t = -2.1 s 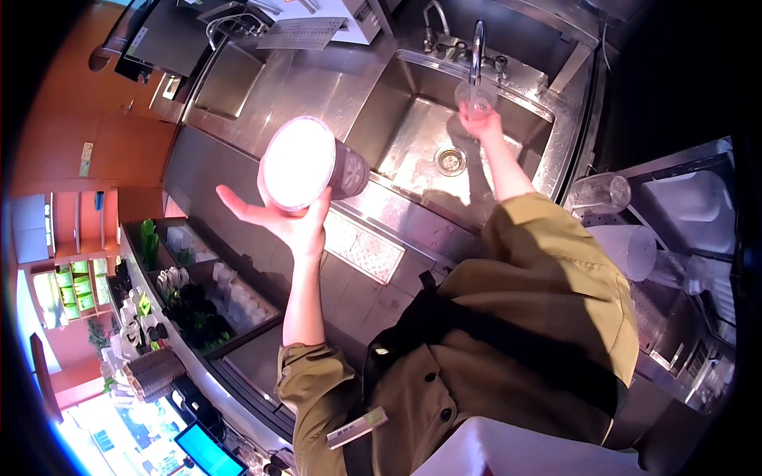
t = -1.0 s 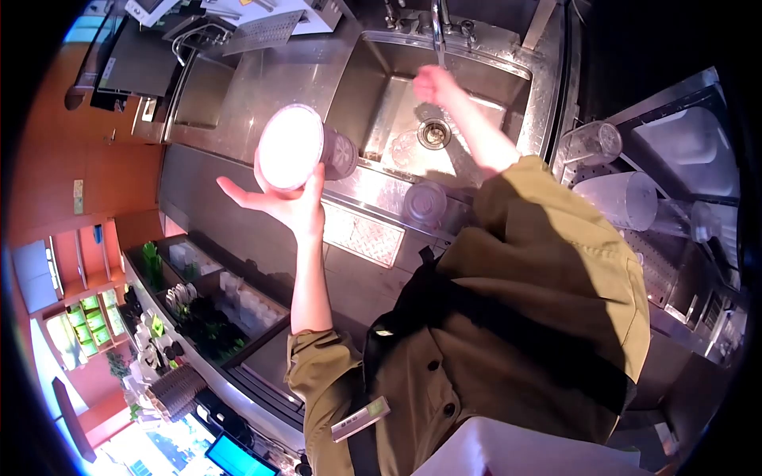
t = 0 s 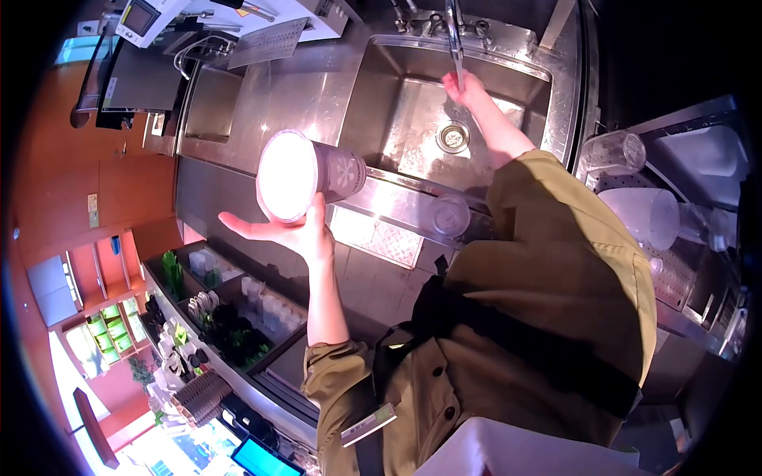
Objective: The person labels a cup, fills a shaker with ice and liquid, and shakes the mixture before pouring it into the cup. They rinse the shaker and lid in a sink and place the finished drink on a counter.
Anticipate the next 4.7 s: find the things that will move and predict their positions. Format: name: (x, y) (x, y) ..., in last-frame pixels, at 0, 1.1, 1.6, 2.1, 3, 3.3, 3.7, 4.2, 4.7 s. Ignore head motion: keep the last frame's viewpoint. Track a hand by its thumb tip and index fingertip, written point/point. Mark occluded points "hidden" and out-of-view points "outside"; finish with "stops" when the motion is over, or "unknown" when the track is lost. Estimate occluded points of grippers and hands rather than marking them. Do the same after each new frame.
sealed cup of purple drink: (307, 175) (266, 219) (244, 377) (264, 431) hidden hidden hidden hidden hidden
clear graduated shaker body: (639, 217) (639, 217) (639, 217) (639, 217) (639, 217) (639, 217) (629, 227) (466, 110) (477, 101)
left hand: (320, 191)/(221, 214) (295, 212)/(221, 249) (254, 369)/(242, 395) (265, 422)/(270, 443) (295, 361)/(290, 362) (361, 324)/(360, 314) (473, 285)/(475, 262) (481, 135)/(446, 89) (487, 121)/(469, 81)
right hand: (456, 71)/(448, 72) (463, 109)/(462, 101) (417, 132)/(418, 125) (411, 177)/(419, 171) (434, 242)/(457, 222) (550, 299)/(564, 296) (625, 260)/(638, 260) (508, 124)/(509, 92) (491, 39)/(490, 31)

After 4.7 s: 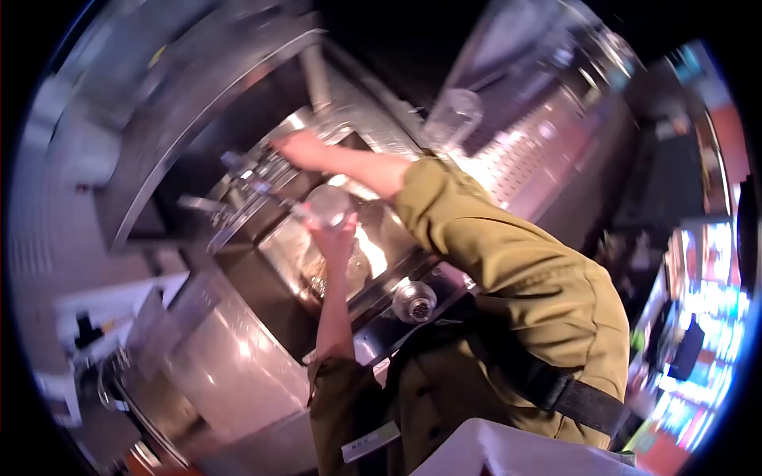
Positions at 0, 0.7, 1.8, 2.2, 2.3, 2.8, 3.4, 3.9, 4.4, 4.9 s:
clear graduated shaker body: (329, 209) (333, 235) (315, 261) (354, 228) (347, 227) (308, 257) (339, 237) (330, 283) (536, 219) (636, 180)
clear domed shaker lid: (413, 301) (413, 301) (413, 301) (413, 301) (413, 301) (395, 293) (405, 240) (415, 185) (560, 155) hidden
small clear shaker cap: (547, 129) (546, 130) (373, 223) (495, 188) (453, 225) hidden hidden hidden hidden hidden
left hand: (355, 217)/(310, 205) (327, 236)/(284, 230) (283, 255)/(258, 256) (364, 228)/(318, 213) (357, 226)/(311, 215) (320, 260)/(277, 254) (353, 253)/(319, 227) (306, 273)/(327, 258) (513, 190)/(499, 177) (638, 166)/(635, 149)
right hand: (284, 152)/(277, 147) (534, 133)/(560, 130) (373, 230)/(373, 216) (480, 197)/(499, 178) (452, 250)/(457, 219) (396, 285)/(381, 271) (281, 183)/(296, 156) (423, 192)/(430, 163) (555, 177)/(565, 156) (632, 197)/(634, 195)

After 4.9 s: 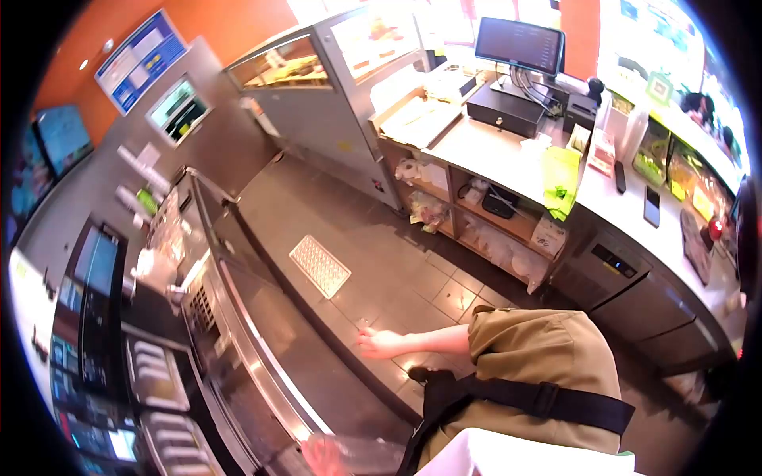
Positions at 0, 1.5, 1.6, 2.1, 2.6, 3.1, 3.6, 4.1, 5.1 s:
clear graduated shaker body: (351, 456) (161, 304) (160, 305) (158, 299) stops
left hand: (325, 434)/(301, 418) (151, 293)/(137, 306) (151, 292)/(136, 302) (146, 284)/(134, 301) stops
right hand: (367, 354)/(364, 341) (112, 242)/(109, 233) (110, 245)/(106, 236) (202, 278)/(192, 274) (206, 270)/(201, 262) (207, 272)/(198, 265) stops

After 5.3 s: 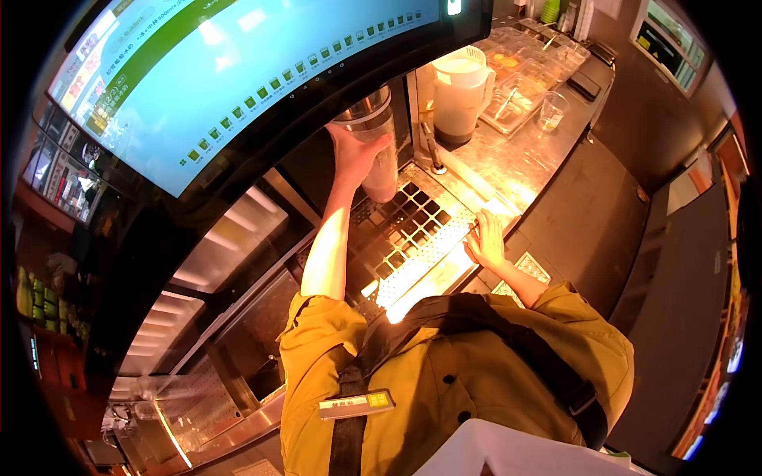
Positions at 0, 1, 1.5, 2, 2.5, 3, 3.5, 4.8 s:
clear graduated shaker body: (376, 155) (379, 171) (371, 171) (371, 174) (370, 175) (370, 175) (370, 175) (394, 249)
empty clear plastic cup: (551, 112) (551, 112) (551, 110) (550, 111) (550, 111) (550, 111) (550, 111) (534, 122)
pull-out spray nozzle with hose: (432, 148) (432, 148) (432, 148) (432, 148) (442, 155) (384, 278) (381, 272) (434, 130)
left hand: (386, 134)/(339, 104) (391, 164)/(336, 151) (382, 171)/(337, 158) (385, 171)/(331, 168) (333, 262)/(343, 261) (353, 272)/(360, 271) (353, 270)/(358, 272) (419, 238)/(359, 266)
right hand: (470, 236)/(479, 213) (533, 178)/(553, 164) (539, 122)/(564, 120) (513, 140)/(521, 129) (428, 164)/(430, 161) (392, 286)/(397, 281) (391, 281)/(390, 277) (528, 129)/(542, 113)

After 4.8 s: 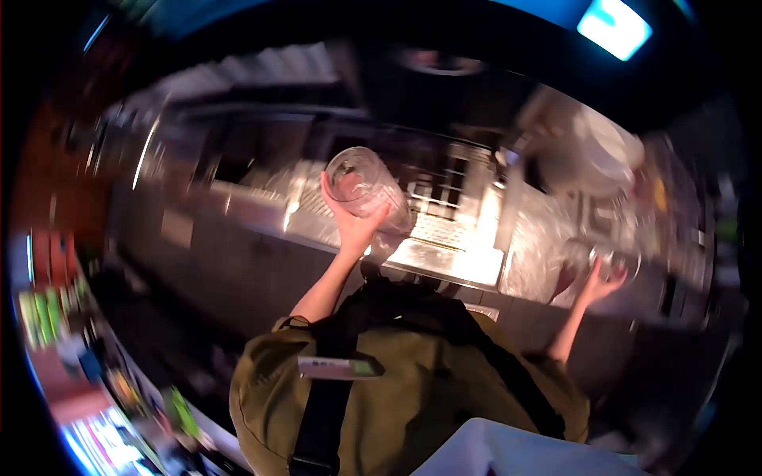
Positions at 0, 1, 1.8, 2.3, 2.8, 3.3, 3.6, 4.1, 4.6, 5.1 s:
clear graduated shaker body: (367, 190) (139, 205) (159, 156) stops
empty clear plastic cup: (607, 262) (158, 151) stops
metal ice scoop: hidden hidden (294, 152) (286, 185) (231, 143) (146, 134) (143, 127) (282, 185) (273, 168) (168, 125)
sliding steel ice bin cover: (286, 149) (213, 138) (291, 113) hidden hidden hidden hidden hidden hidden hidden
left hand: (385, 206)/(322, 173) (145, 204)/(125, 214) (169, 151)/(146, 171) (151, 153)/(144, 136) (151, 155)/(146, 137) (132, 146)/(139, 138) (128, 147)/(136, 140) (128, 160)/(130, 155) (153, 155)/(140, 140) (153, 156)/(134, 139)
right hand: (598, 257)/(622, 267) (188, 147)/(193, 135) (298, 148)/(302, 144) (294, 176)/(301, 176) (240, 133)/(245, 137) (147, 117)/(153, 111) (143, 117)/(152, 112) (286, 177)/(291, 177) (283, 156)/(288, 159) (173, 110)/(181, 110)

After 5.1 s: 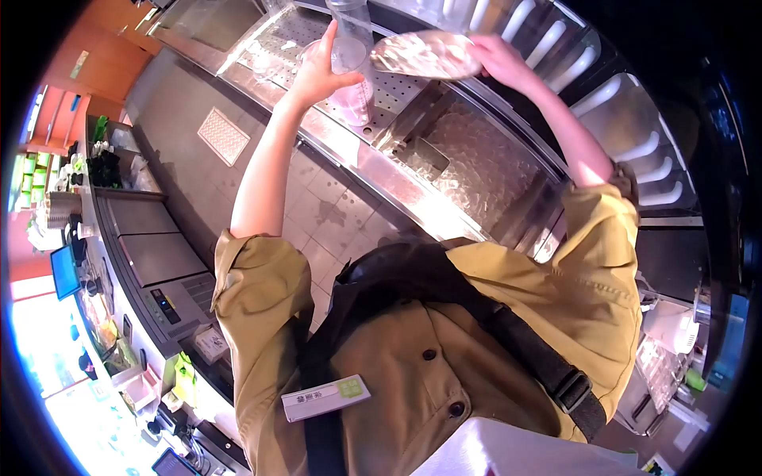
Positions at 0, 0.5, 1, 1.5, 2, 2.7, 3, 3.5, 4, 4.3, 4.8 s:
clear graduated shaker body: (352, 86) (352, 86) (352, 86) (254, 87) (204, 56) (241, 29) (241, 29) (241, 29) (241, 29) (249, 35) (167, 27)
clear domed shaker lid: hidden hidden hidden hidden hidden (218, 4) (220, 7) (195, 1) (206, 6) (221, 15) (158, 45)
small clear shaker cap: hidden hidden hidden hidden hidden hidden hidden outside outside (225, 6) (170, 52)
metal ice scoop: (426, 55) (397, 34) (436, 76) hidden hidden hidden hidden hidden hidden hidden hidden
sliding steel ice bin cover: hidden hidden hidden (505, 134) (487, 140) stops
left hand: (360, 77)/(332, 20) (360, 78)/(322, 20) (365, 76)/(314, 28) (251, 66)/(196, 48) (203, 53)/(178, 33) (226, 25)/(222, 6) (256, 53)/(258, 43) outside (251, 62)/(269, 75) (265, 44)/(285, 45) (174, 13)/(183, 1)
right hand: (466, 48)/(468, 57) (437, 12)/(445, 20) (467, 80)/(467, 91) (491, 128)/(500, 122) (276, 89)/(289, 77) (218, 3)/outside (220, 14)/outside outside outside (206, 11)/(225, 3) (143, 104)/(162, 54)

